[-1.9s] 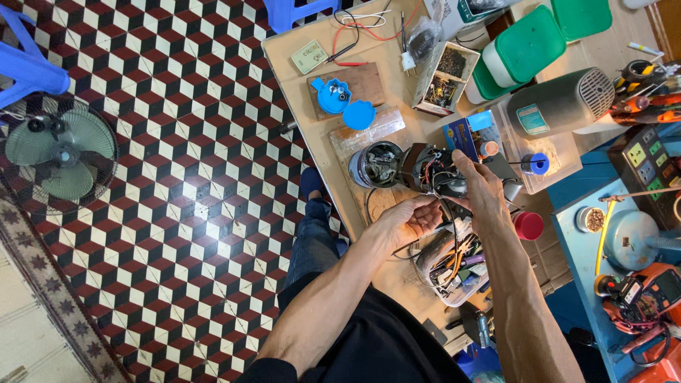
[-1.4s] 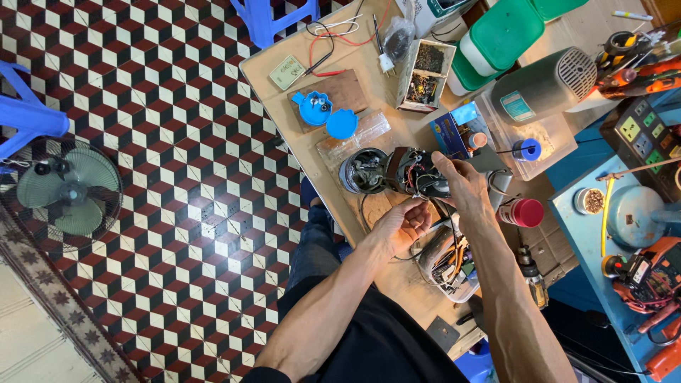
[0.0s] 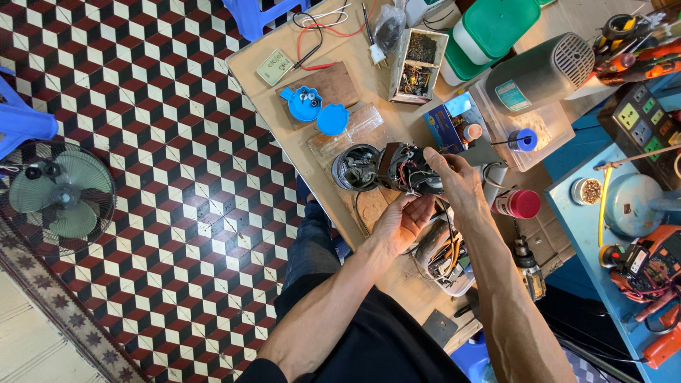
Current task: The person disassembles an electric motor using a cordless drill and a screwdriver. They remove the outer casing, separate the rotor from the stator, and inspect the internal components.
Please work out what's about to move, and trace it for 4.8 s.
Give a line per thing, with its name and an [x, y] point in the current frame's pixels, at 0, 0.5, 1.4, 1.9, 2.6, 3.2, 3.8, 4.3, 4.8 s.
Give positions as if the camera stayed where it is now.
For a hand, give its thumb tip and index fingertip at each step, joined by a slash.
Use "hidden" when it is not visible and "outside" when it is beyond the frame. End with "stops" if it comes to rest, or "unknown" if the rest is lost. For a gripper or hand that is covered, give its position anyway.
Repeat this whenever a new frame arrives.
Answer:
short thin piece of wire: hidden hidden hidden [439, 195] hidden hidden hidden [426, 135] [419, 127]
left hand: [414, 194]/[421, 193] [412, 194]/[419, 195] [380, 194]/[379, 199] [387, 188]/[385, 172] [390, 186]/[385, 172] [392, 188]/[387, 179] [392, 189]/[386, 178] [389, 188]/[385, 178] [385, 186]/[384, 176]
right hand: [431, 153]/[438, 160] [461, 180]/[447, 177] [427, 192]/[421, 189] [473, 205]/[467, 203] [403, 152]/[402, 147] [401, 151]/[411, 146] [419, 149]/[421, 148] [435, 144]/[428, 144] [429, 139]/[424, 140]

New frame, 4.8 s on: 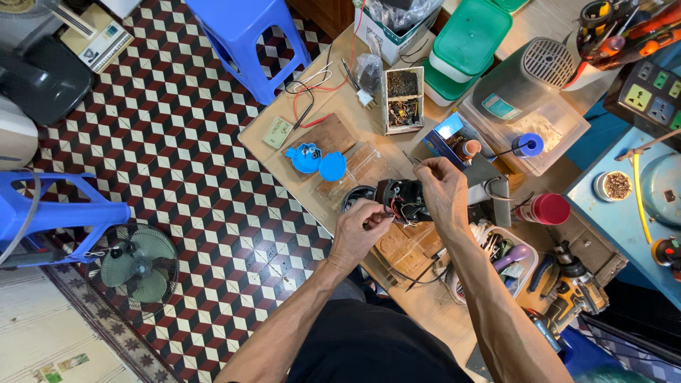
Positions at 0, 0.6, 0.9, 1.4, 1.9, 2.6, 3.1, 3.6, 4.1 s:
electric fan motor on grey stand column: [404, 200] [405, 201] [405, 199] [404, 200] [402, 205] [409, 206] [405, 225] [398, 226] [402, 222]
short thin piece of wire: [410, 159] [405, 158] [406, 157] [405, 161] [349, 149] hidden hidden hidden hidden
left hand: [389, 221]/[386, 211] [388, 219]/[383, 211] [386, 218]/[383, 209] [388, 218]/[383, 210] [397, 221]/[383, 213] [395, 223]/[385, 220] [402, 190]/[404, 195] [400, 213]/[406, 220] [413, 209]/[413, 213]
right hand: [421, 168]/[419, 169] [417, 167]/[414, 168] [418, 166]/[415, 167] [416, 170]/[415, 170] [362, 152]/[366, 144] [434, 202]/[458, 200] [405, 234]/[435, 224] [403, 228]/[432, 220] [403, 226]/[433, 219]

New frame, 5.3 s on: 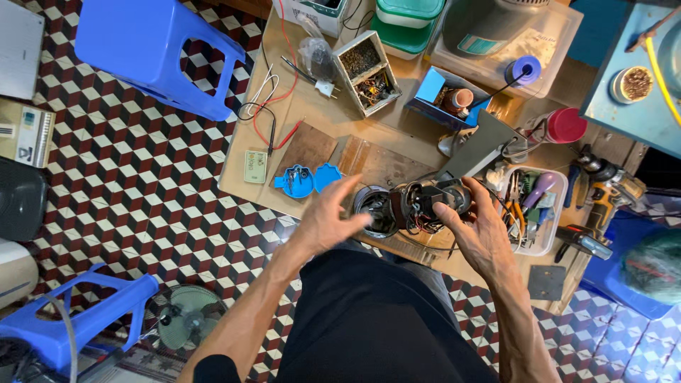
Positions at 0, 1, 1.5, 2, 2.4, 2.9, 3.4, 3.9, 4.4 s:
electric fan motor on grey stand column: [428, 204] [424, 198] [410, 202] [410, 202] [424, 199] [494, 174] [599, 155] [588, 247] [557, 243]
metal motor end housing with shaft: hidden hidden hidden hidden [408, 205] [469, 168] [579, 135] [577, 223] [548, 220]
round white slotted plastic cover: hidden hidden hidden hidden hidden hidden [462, 157] [451, 157] [493, 158]
left hand: [363, 219]/[351, 177] [425, 224]/[404, 174] [417, 222]/[397, 170] [426, 224]/[400, 171] [429, 228]/[400, 171] [440, 205]/[418, 185] [406, 125]/[420, 113] [422, 165]/[423, 162] [504, 196]/[502, 187]
right hand: [439, 209]/[465, 180] [441, 234]/[414, 171] [417, 234]/[402, 169] [420, 220]/[412, 177] [432, 220]/[428, 174] [485, 210]/[503, 142] [560, 183]/[642, 122] [564, 252]/[620, 220] [545, 253]/[582, 228]

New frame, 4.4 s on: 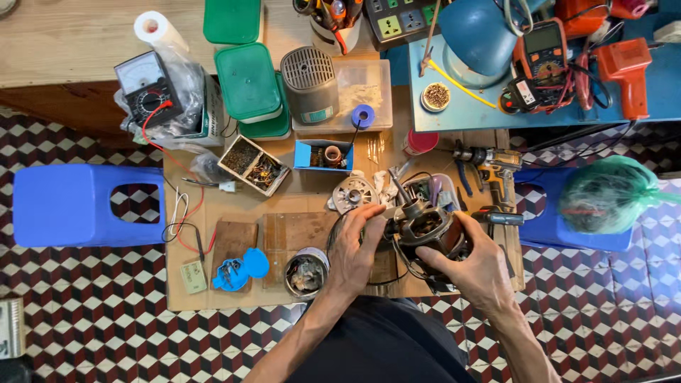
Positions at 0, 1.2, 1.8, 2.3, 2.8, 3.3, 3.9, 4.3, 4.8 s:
electric fan motor on grey stand column: [438, 239] [465, 243] [425, 229] [430, 220] [444, 217] [444, 216] [446, 225] [458, 223] [465, 223]
metal motor end housing with shaft: [424, 223] [457, 227] [408, 218] [409, 207] [420, 203] [421, 203] [434, 211] [449, 203] [457, 200]
round white slotted plastic cover: [354, 196] [283, 201] [211, 222] stops
left hand: [373, 223]/[377, 213] [262, 223]/[256, 221] [374, 227]/[370, 199] [420, 236]/[419, 191] [430, 229]/[429, 191] [433, 228]/[430, 191] [390, 198]/[408, 185] [407, 237]/[410, 209] [435, 208]/[433, 202]
right hand: [427, 254]/[456, 217] [455, 253]/[465, 222] [412, 252]/[442, 206] [409, 241]/[428, 209] [423, 237]/[434, 203] [423, 237]/[435, 202] [441, 236]/[451, 204] [459, 219]/[461, 204] [469, 223]/[468, 209]

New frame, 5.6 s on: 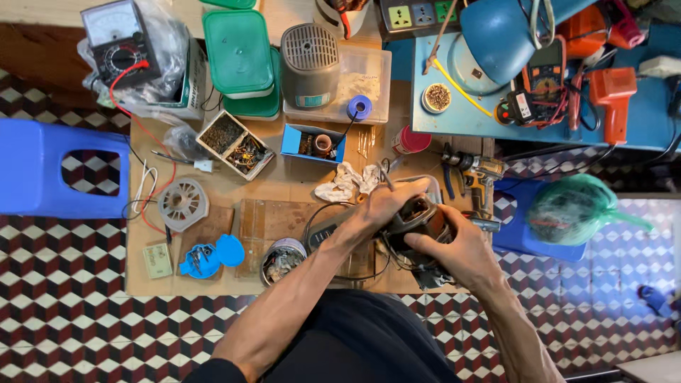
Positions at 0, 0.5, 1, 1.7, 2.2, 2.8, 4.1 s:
electric fan motor on grey stand column: [419, 228] [373, 240] [382, 235] [399, 228] [405, 224] [401, 232] [422, 252]
metal motor end housing with shaft: [411, 212] [347, 231] [357, 227] [378, 214] [392, 210] [391, 214] [408, 241]
left hand: [422, 182]/[425, 206] [341, 199]/[361, 209] [357, 195]/[376, 204] [378, 187]/[396, 196] [387, 184]/[405, 192] [388, 191]/[399, 203] [368, 204]/[380, 205]
right hand: [411, 238]/[428, 213] [354, 265]/[385, 213] [364, 262]/[389, 212] [385, 250]/[408, 207] [386, 244]/[413, 200] [391, 245]/[404, 214] [408, 275]/[433, 223]

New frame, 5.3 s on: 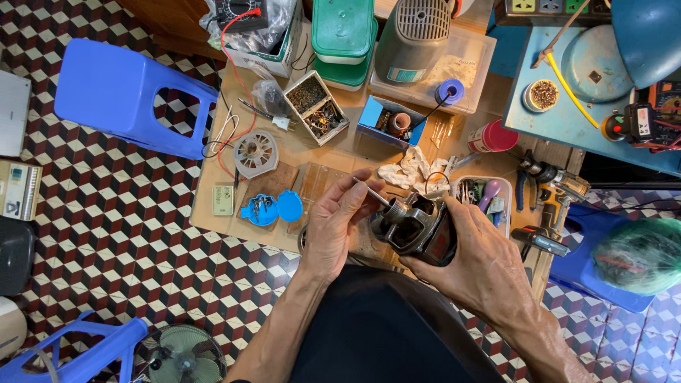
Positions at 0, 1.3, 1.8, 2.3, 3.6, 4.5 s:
electric fan motor on grey stand column: [431, 236] [429, 214] [434, 212] [431, 212] [439, 222] [446, 215]
metal motor end housing with shaft: [405, 224] [403, 207] [405, 206] [402, 207] [396, 205] [402, 197]
left hand: [357, 189]/[370, 175] [354, 167]/[367, 165] [357, 175]/[370, 172] [400, 256]/[405, 168] [387, 242]/[406, 172] [399, 224]/[411, 154]
right hand: [409, 264]/[445, 195] [401, 244]/[439, 183] [410, 242]/[444, 173] [409, 244]/[436, 171] [424, 256]/[446, 181] [426, 246]/[460, 187]

